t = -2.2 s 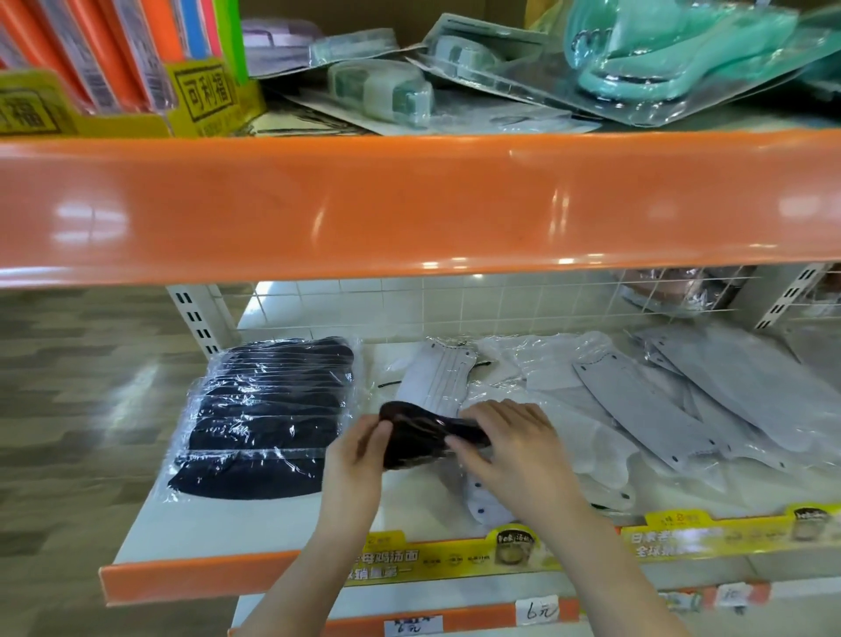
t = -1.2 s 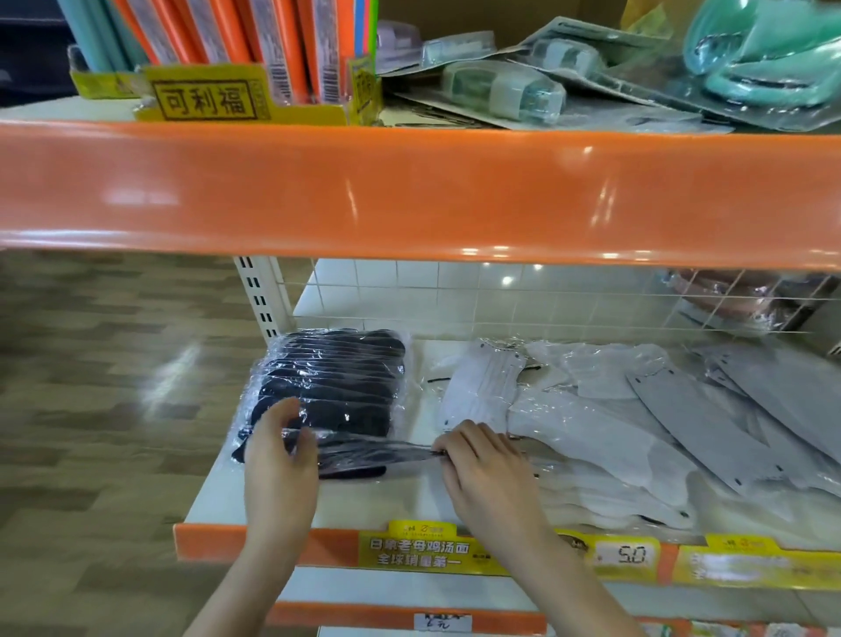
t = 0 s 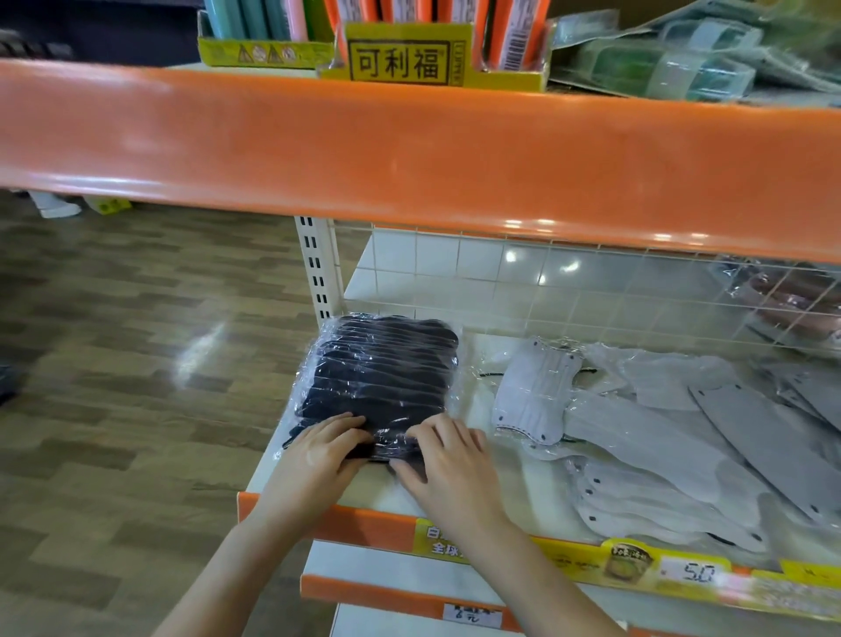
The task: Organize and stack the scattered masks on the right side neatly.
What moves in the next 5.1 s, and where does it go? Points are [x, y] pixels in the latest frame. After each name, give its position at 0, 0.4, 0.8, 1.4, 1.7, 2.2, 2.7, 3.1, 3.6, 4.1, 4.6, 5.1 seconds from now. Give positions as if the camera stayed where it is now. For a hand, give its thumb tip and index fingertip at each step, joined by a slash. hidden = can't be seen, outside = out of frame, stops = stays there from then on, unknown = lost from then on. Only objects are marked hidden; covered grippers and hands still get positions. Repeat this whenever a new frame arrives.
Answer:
black mask in clear wrapper: [536, 391] [536, 391] [536, 391] [538, 389] [536, 390] [567, 403] [542, 424] [525, 423] [421, 448] [374, 441] [369, 440] [366, 431]
left hand: [360, 454]/[363, 446] [349, 455]/[368, 439] [389, 462]/[405, 443] [512, 448]/[523, 427] [536, 460]/[521, 434] [554, 464]/[547, 433] [498, 393]/[518, 405] [441, 397]/[444, 379] [334, 429]/[347, 390] [415, 467]/[382, 465] [408, 476]/[380, 453] [398, 481]/[374, 445]
right hand: [396, 460]/[411, 443] [395, 461]/[396, 459] [419, 447]/[408, 447] [559, 454]/[556, 432] [538, 474]/[554, 440] [576, 460]/[553, 427] [609, 426]/[613, 425] [611, 410]/[608, 407] [493, 440]/[494, 441] [444, 431]/[438, 411] [419, 454]/[405, 444] [415, 467]/[405, 452]

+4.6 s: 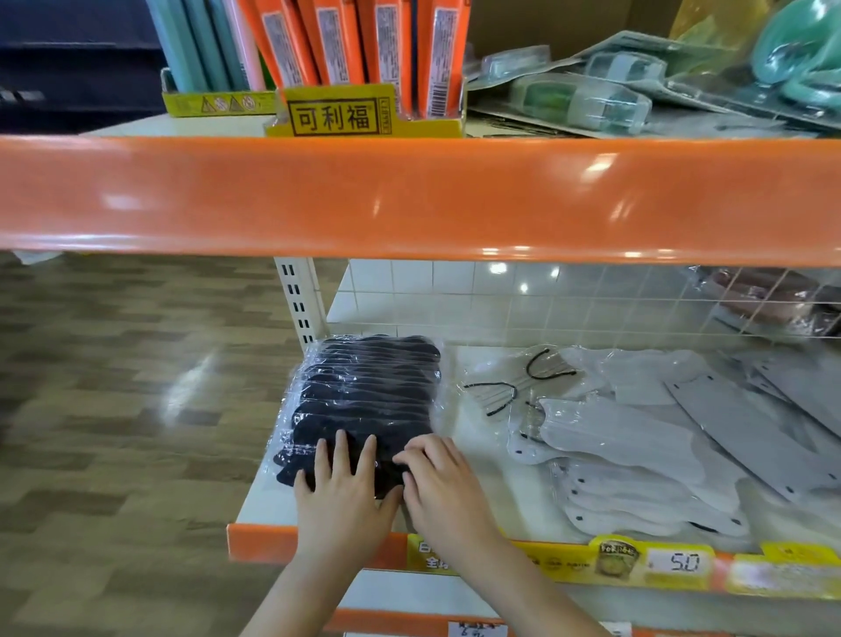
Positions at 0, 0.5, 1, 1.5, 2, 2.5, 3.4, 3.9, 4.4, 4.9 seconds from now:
white mask in clear wrapper: [620, 437] [620, 437] [620, 437] [629, 429] [652, 431] [657, 424] [619, 415] stops
black mask in clear wrapper: [746, 433] [746, 433] [746, 433] [746, 433] [746, 433] [746, 433] [745, 422] [747, 430] outside [766, 403]
left hand: [397, 492]/[369, 472] [389, 498]/[364, 465] [483, 467]/[483, 450] [597, 464]/[590, 438] [632, 470]/[613, 448] [578, 417]/[592, 419] [744, 480]/[745, 464] [751, 491]/[763, 453] [813, 426]/[819, 414] [742, 415]/[744, 396]
right hand: [406, 469]/[392, 461] [404, 482]/[393, 468] [530, 464]/[517, 448] [653, 483]/[668, 448] [693, 465]/[688, 468] [730, 449]/[734, 440] [719, 499]/[754, 448] [774, 518]/[775, 484] outside outside

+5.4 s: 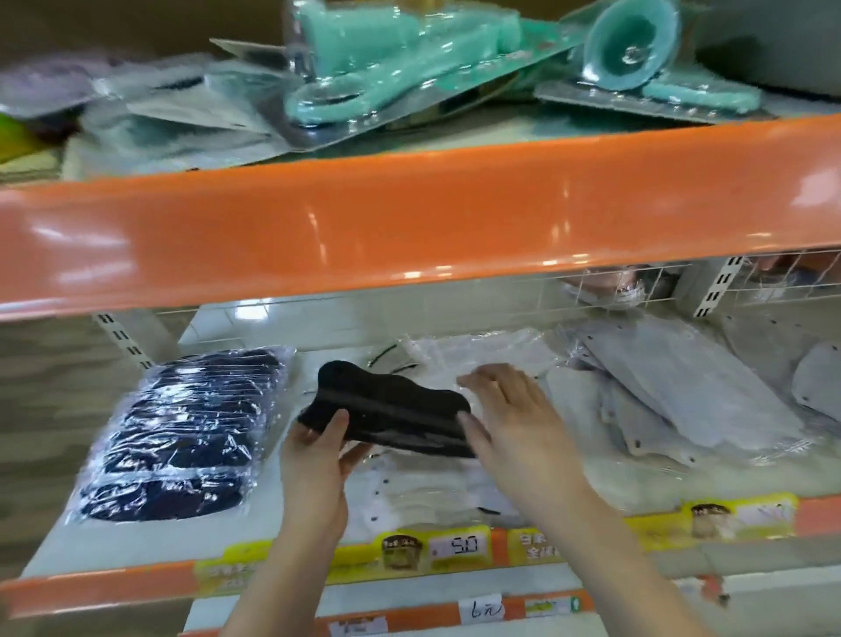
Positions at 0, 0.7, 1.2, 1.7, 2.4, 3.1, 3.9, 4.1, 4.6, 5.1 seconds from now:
black mask in clear wrapper: [388, 411] [294, 427] [203, 477] [215, 492] [224, 486] [162, 504] stops
bunch of wrapped white masks: [703, 385] [703, 385] [703, 385] [703, 385] [703, 385] [703, 385] [681, 370] [676, 367] [684, 360] [692, 361]
left hand: [342, 413]/[340, 401] [266, 452]/[263, 415] [94, 494]/[130, 475] [110, 522]/[136, 499] [162, 486]/[173, 487] [413, 451]/[419, 446] [628, 441]/[614, 435] [638, 421]/[629, 400] [635, 387]/[622, 375] [651, 376]/[605, 356]
right hand: [465, 412]/[465, 382] [308, 430]/[296, 413] [223, 499]/[174, 473] [167, 525]/[190, 494] [187, 503]/[191, 495] [441, 457]/[436, 447] [656, 450]/[660, 411] [663, 416]/[673, 389] [691, 379]/[683, 366] [706, 372]/[700, 370]

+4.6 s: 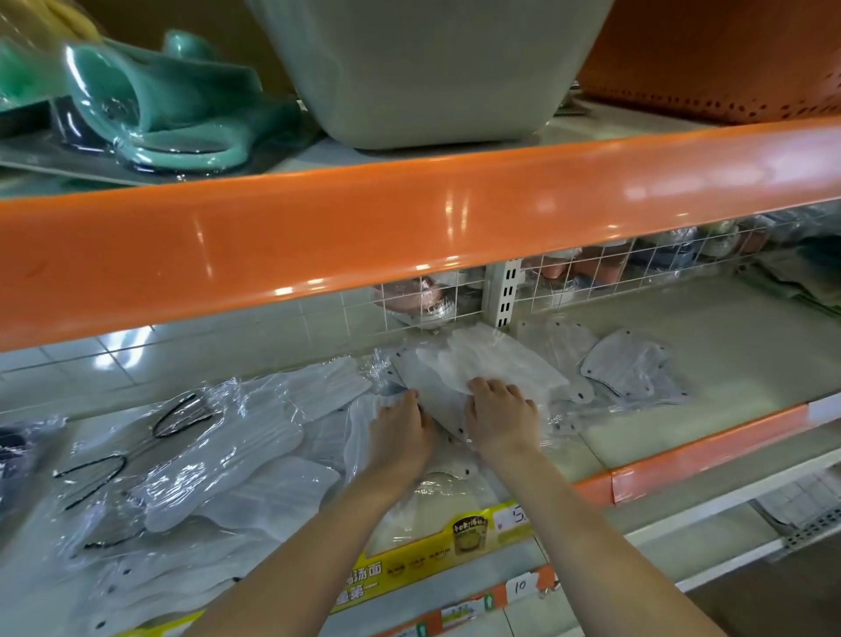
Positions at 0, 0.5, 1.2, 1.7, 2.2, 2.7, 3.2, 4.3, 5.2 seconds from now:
bunch of wrapped white masks: [493, 368] [500, 368] [502, 375] [509, 387] stops
black mask in clear wrapper: hidden [422, 376] [395, 367] [340, 389] [338, 426] [297, 446] [276, 472] outside outside
black mask in clear wrapper: hidden [422, 376] [397, 370] [346, 388] [349, 431] [327, 448] [296, 445] stops
black mask in clear wrapper: hidden [422, 376] [400, 372] [352, 387] [357, 433] [343, 458] [352, 441] stops
bunch of wrapped black masks: [427, 387] [424, 379] [401, 375] [356, 387] [362, 446] [351, 484] [394, 457] stops
left hand: [423, 407]/[418, 396] [439, 393]/[405, 378] [393, 390]/[397, 376] [344, 429]/[353, 381] [333, 456]/[296, 400] [300, 505]/[290, 501] [250, 525]/[256, 500] outside outside
right hand: [472, 391]/[471, 379] [480, 383]/[481, 381] [455, 406]/[469, 375] [364, 382]/[359, 377] [367, 410]/[361, 402] [381, 431]/[395, 384] [279, 491]/[287, 489] outside outside

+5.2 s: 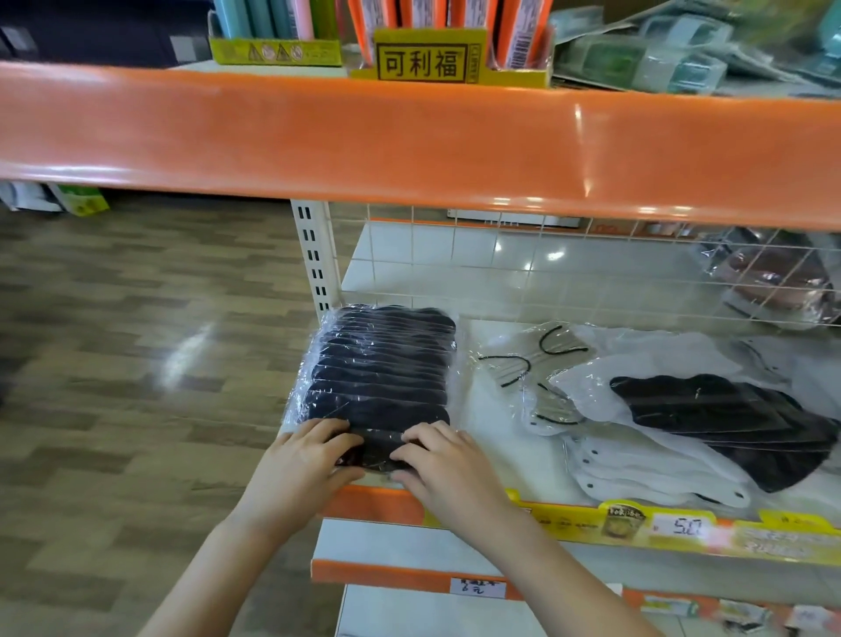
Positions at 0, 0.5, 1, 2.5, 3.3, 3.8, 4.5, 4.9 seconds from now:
black mask in clear wrapper: [690, 401] [690, 401] [690, 401] [684, 411] [674, 409] [613, 394] [434, 395] [381, 422]
left hand: [358, 474]/[351, 459] [380, 438]/[361, 431] [507, 426]/[500, 419] [676, 408]/[657, 417] [627, 421]/[636, 410] [582, 385]/[581, 387] [404, 391]/[402, 384] [339, 407]/[343, 404]
right hand: [395, 469]/[395, 462] [413, 459]/[402, 446] [542, 425]/[526, 417] [695, 452]/[708, 436] [730, 438]/[724, 435] [667, 414]/[661, 405] [500, 420]/[480, 395] [437, 446]/[421, 415]

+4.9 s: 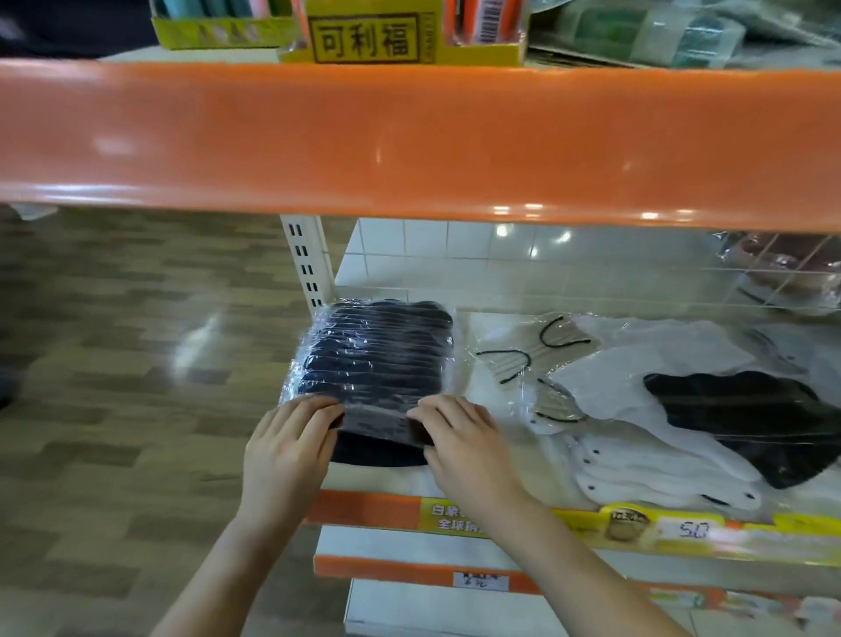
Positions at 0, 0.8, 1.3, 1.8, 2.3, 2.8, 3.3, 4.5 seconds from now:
black mask in clear wrapper: [374, 423] [369, 442] [393, 445] [345, 454] stops
black mask in clear wrapper: [729, 403] [729, 403] [729, 403] [729, 403] [706, 399] [688, 400] [675, 411] [622, 388]
left hand: [328, 411]/[333, 406] [340, 442]/[336, 432] [387, 419]/[385, 409] [548, 425]/[545, 423] [683, 441]/[673, 431] [693, 444]/[690, 423] [721, 443]/[692, 430] [623, 416]/[650, 385]
right hand: [432, 448]/[415, 416] [407, 452]/[400, 430] [444, 431]/[432, 413] [595, 426]/[579, 419] [710, 458]/[708, 426] [719, 457]/[745, 423] [735, 457]/[744, 442] [705, 420]/[697, 388]

